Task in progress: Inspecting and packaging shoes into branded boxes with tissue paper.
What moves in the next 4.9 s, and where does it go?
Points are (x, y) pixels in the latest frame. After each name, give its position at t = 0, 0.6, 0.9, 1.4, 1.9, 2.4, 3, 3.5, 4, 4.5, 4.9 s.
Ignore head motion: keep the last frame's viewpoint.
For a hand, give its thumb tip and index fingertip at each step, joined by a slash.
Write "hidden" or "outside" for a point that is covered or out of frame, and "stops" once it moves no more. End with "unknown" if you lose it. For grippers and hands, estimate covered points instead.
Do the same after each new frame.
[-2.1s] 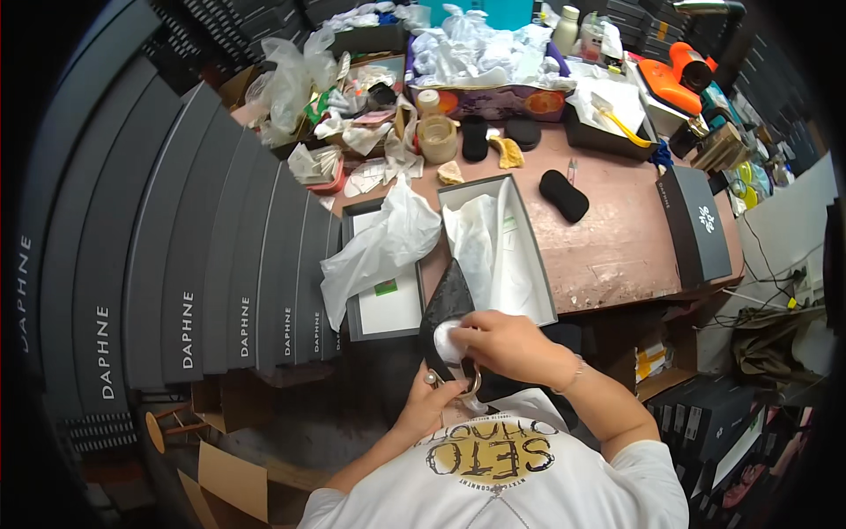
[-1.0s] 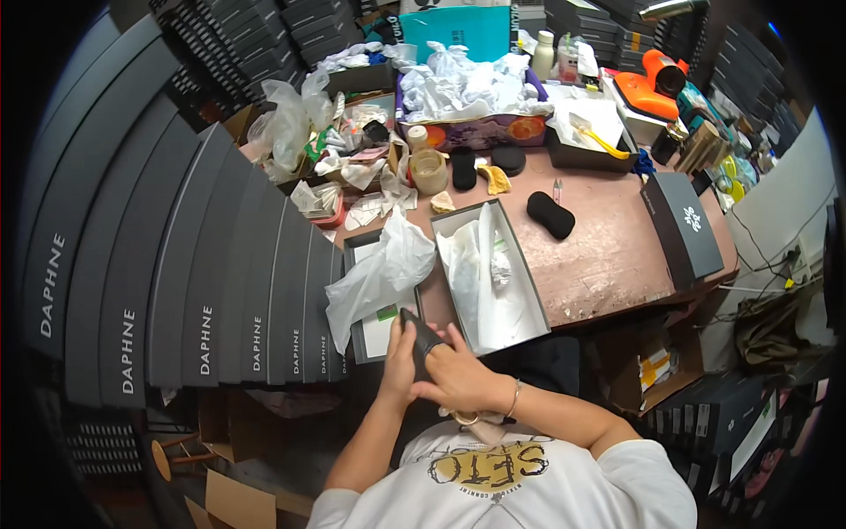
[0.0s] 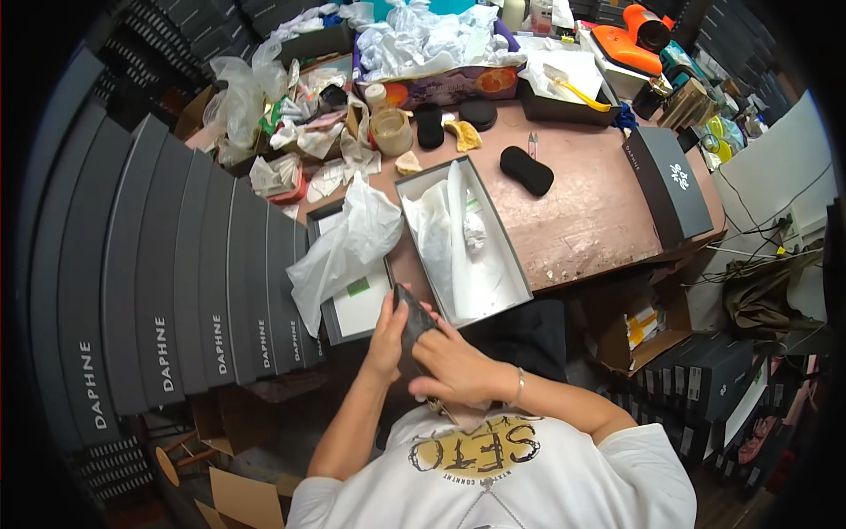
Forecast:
black pointed high-heel shoe: (418, 339) (426, 325) (433, 324) (364, 262) (370, 258) stops
black pointed high-heel shoe: hidden hidden hidden hidden (424, 224) (432, 223) (437, 243) (443, 232) (453, 237) (392, 272) (431, 322)
white translucent shoe bag: (434, 238) (434, 238) (434, 238) (434, 238) (419, 213) (431, 213) (355, 151) (312, 195) (328, 201) stops
crumpled paper stuffing wad: (473, 233) (478, 221) (431, 233) (362, 252) (341, 224) (341, 224) hidden hidden hidden hidden hidden
crumpled paper stuffing wad: hidden hidden hidden hidden hidden hidden (461, 218) (449, 230) (448, 234) (392, 277) (432, 336)
white foam divider sheet: (457, 241) (457, 241) (457, 241) (457, 241) (457, 241) (457, 241) (457, 241) (527, 236) (542, 199) (434, 251) (437, 243)
left hand: (402, 298)/(406, 283) (443, 357)/(431, 327) (450, 363)/(438, 323) (365, 289)/(350, 268) (418, 229)/(383, 211) (368, 190)/(394, 173) (183, 93)/(220, 82) (373, 223)/(361, 211) (427, 236)/(422, 223) (375, 297)/(387, 267) (434, 356)/(435, 319)
right hand: (416, 391)/(421, 359) (478, 251)/(479, 230) (448, 339)/(435, 327) (421, 271)/(431, 237) (454, 276)/(456, 242) (468, 286)/(471, 218) (447, 260)/(450, 187) (527, 254)/(546, 221) (556, 229)/(570, 187) (443, 261)/(438, 253) (447, 343)/(424, 316)

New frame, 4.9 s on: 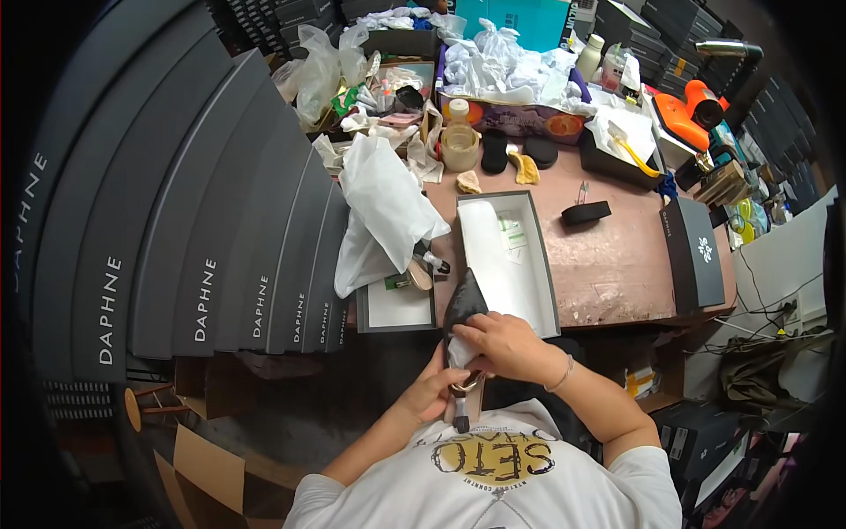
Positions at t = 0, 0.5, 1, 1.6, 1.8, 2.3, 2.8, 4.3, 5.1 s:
black pointed high-heel shoe: (464, 336) (454, 314) (447, 321) (449, 334) (457, 349) (462, 347) (453, 320) (460, 341) (481, 318)
crumpled paper stuffing wad: (461, 349) (518, 267) (518, 267) (518, 267) (518, 267) (518, 267) (518, 267) (510, 255) (486, 307)
left hand: (463, 368)/(467, 334) (472, 367)/(453, 318) (428, 278)/(436, 260) (436, 288)/(443, 282) (446, 293)/(453, 284) (453, 297)/(460, 290) (447, 278)/(455, 275) (458, 341)/(469, 331) (489, 356)/(466, 305)
right hand: (477, 358)/(463, 328) (461, 345)/(462, 317) (433, 361)/(451, 345) (424, 368)/(444, 343) (459, 407)/(455, 367) (453, 396)/(456, 364) (434, 338)/(450, 327) (512, 274)/(504, 264) (497, 314)/(508, 288)

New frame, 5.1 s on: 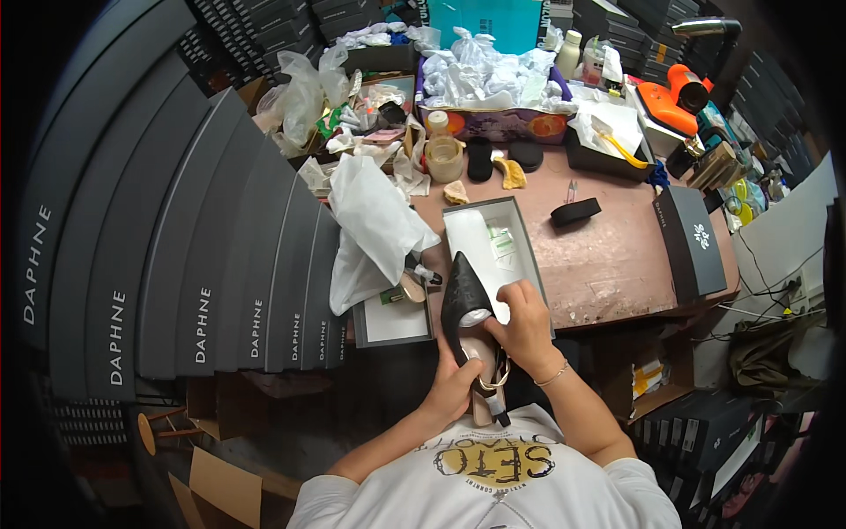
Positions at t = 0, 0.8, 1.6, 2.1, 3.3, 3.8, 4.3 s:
black pointed high-heel shoe: (415, 274) (386, 236) (471, 280) (456, 279) (456, 293) (438, 255) (446, 246)
black pointed high-heel shoe: (471, 328) (506, 264) (506, 264) (506, 264) (506, 275) (499, 252) (499, 252)
white translucent shoe bag: (378, 214) (351, 201) (370, 212) stops
black oval polishing sponge: (575, 212) (575, 212) (575, 212) (575, 212) (575, 212) (569, 235) (524, 146)
left hand: (482, 365)/(457, 316) (361, 241)/(351, 226) (459, 323)/(476, 296) (445, 289)/(480, 282) (444, 301)/(468, 296) (406, 271)/(457, 267) (416, 262)/(462, 268)
right hand: (488, 323)/(496, 297) (399, 290)/(385, 253) (501, 314)/(489, 286) (506, 309)/(507, 282) (519, 301)/(517, 274) (582, 241)/(578, 228) (532, 160)/(528, 141)

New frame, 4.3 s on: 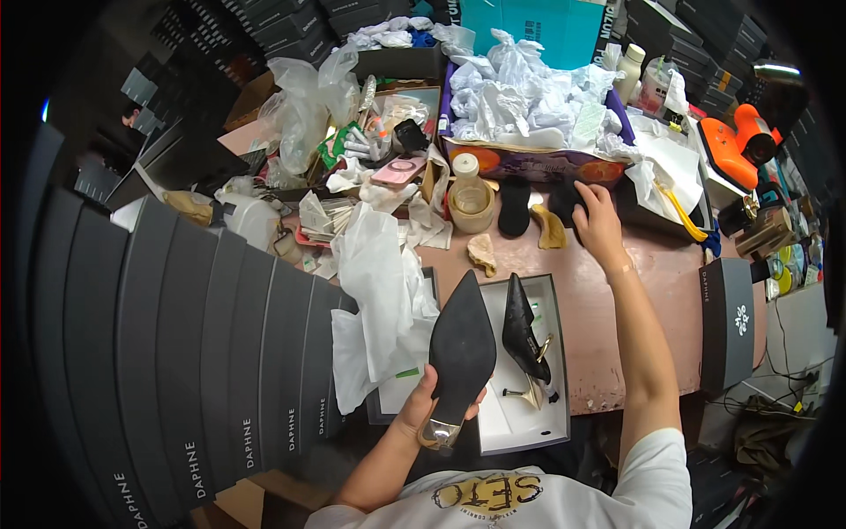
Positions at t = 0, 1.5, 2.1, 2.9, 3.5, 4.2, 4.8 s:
black pointed high-heel shoe: (460, 354) (387, 395) (405, 384) (410, 387) (407, 394) (477, 424) (516, 449)
black oval polishing sponge: (570, 201) (453, 474) (434, 495) (408, 483) (525, 410) (572, 352) (572, 352)
left hand: (423, 363)/(478, 362) (365, 398)/(410, 390) (375, 374)/(426, 369) (383, 379)/(423, 391) (379, 384)/(420, 398) (441, 404)/(490, 436) (448, 479)/(445, 443)
right hand: (577, 218)/(575, 193) (465, 478)/(445, 471) (457, 497)/(437, 483) (432, 491)/(411, 480) (530, 393)/(533, 372) (501, 429)/(487, 377) (544, 437)/(526, 413)

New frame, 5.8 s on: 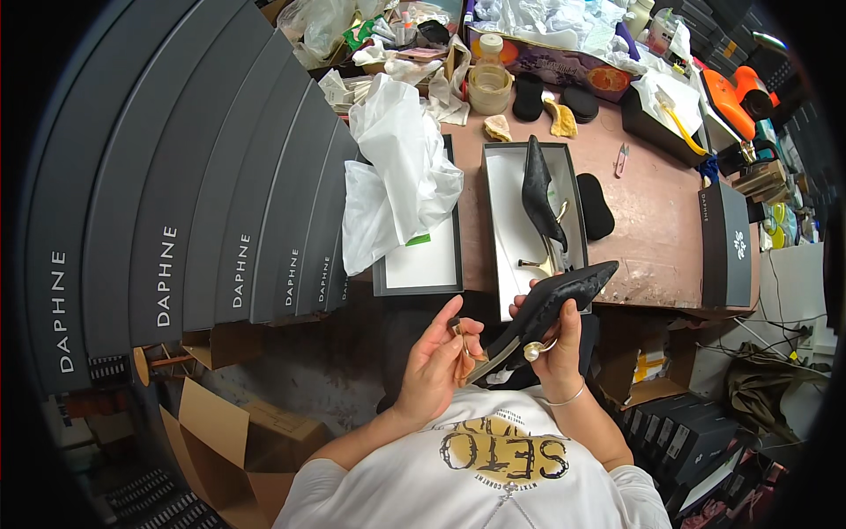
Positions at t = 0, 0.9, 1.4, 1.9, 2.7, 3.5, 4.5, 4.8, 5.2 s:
black pointed high-heel shoe: (545, 309) (556, 307) (566, 327) (565, 329) (540, 312) (561, 298) (417, 199) stops
black pointed high-heel shoe: (541, 201) (541, 201) (541, 201) (541, 201) (541, 201) (541, 201) (564, 205) (555, 244) (542, 255)
left hand: (460, 342)/(460, 300) (456, 340)/(462, 298) (463, 339)/(459, 299) (462, 338)/(458, 299) (454, 295)/(482, 297) (482, 327)/(483, 273) (515, 309)/(501, 248) (553, 343)/(541, 301) (552, 348)/(543, 316)
right hand: (571, 300)/(546, 282) (576, 309)/(563, 271) (534, 356)/(578, 278) (534, 356)/(578, 278) (587, 278)/(538, 278) (602, 279)/(567, 257) (564, 204)/(565, 206) (569, 239)/(547, 241) (553, 254)/(532, 254)

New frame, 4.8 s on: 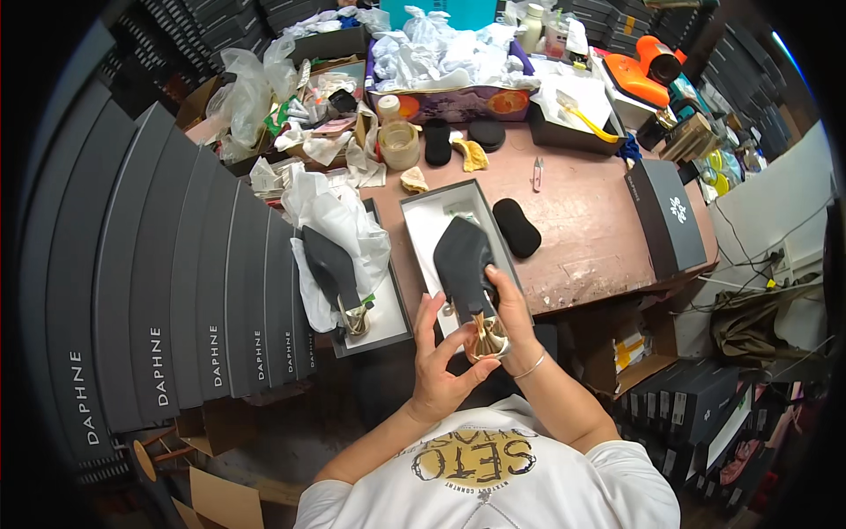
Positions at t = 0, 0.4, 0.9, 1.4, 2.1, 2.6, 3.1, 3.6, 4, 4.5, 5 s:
black pointed high-heel shoe: (468, 278) (456, 290) (450, 288) (437, 284) (553, 274) (533, 276) (526, 283) (564, 298) (555, 305) (531, 327) (484, 306)
white translucent shoe bag: (333, 214) (333, 214) (333, 214) (333, 214) (343, 224) (397, 221) (427, 229) (438, 206) (439, 203) (426, 192) (423, 244)
left hand: (496, 362)/(474, 329) (497, 367)/(480, 342) (488, 367)/(473, 359) (456, 381)/(447, 366) (307, 167)/(301, 174) (400, 294)/(392, 289) (425, 316)/(418, 313) (468, 262)/(468, 251) (461, 260)/(466, 246) (461, 225)/(464, 214) (443, 318)/(457, 289)
right hand: (489, 267)/(470, 274) (477, 285)/(457, 290) (477, 289)/(462, 292) (447, 334)/(432, 300) (552, 310)/(534, 291) (554, 296)/(507, 293) (548, 299)/(498, 300) (586, 339)/(558, 313) (586, 338)/(551, 323) (587, 341)/(560, 372) (510, 295)/(488, 296)

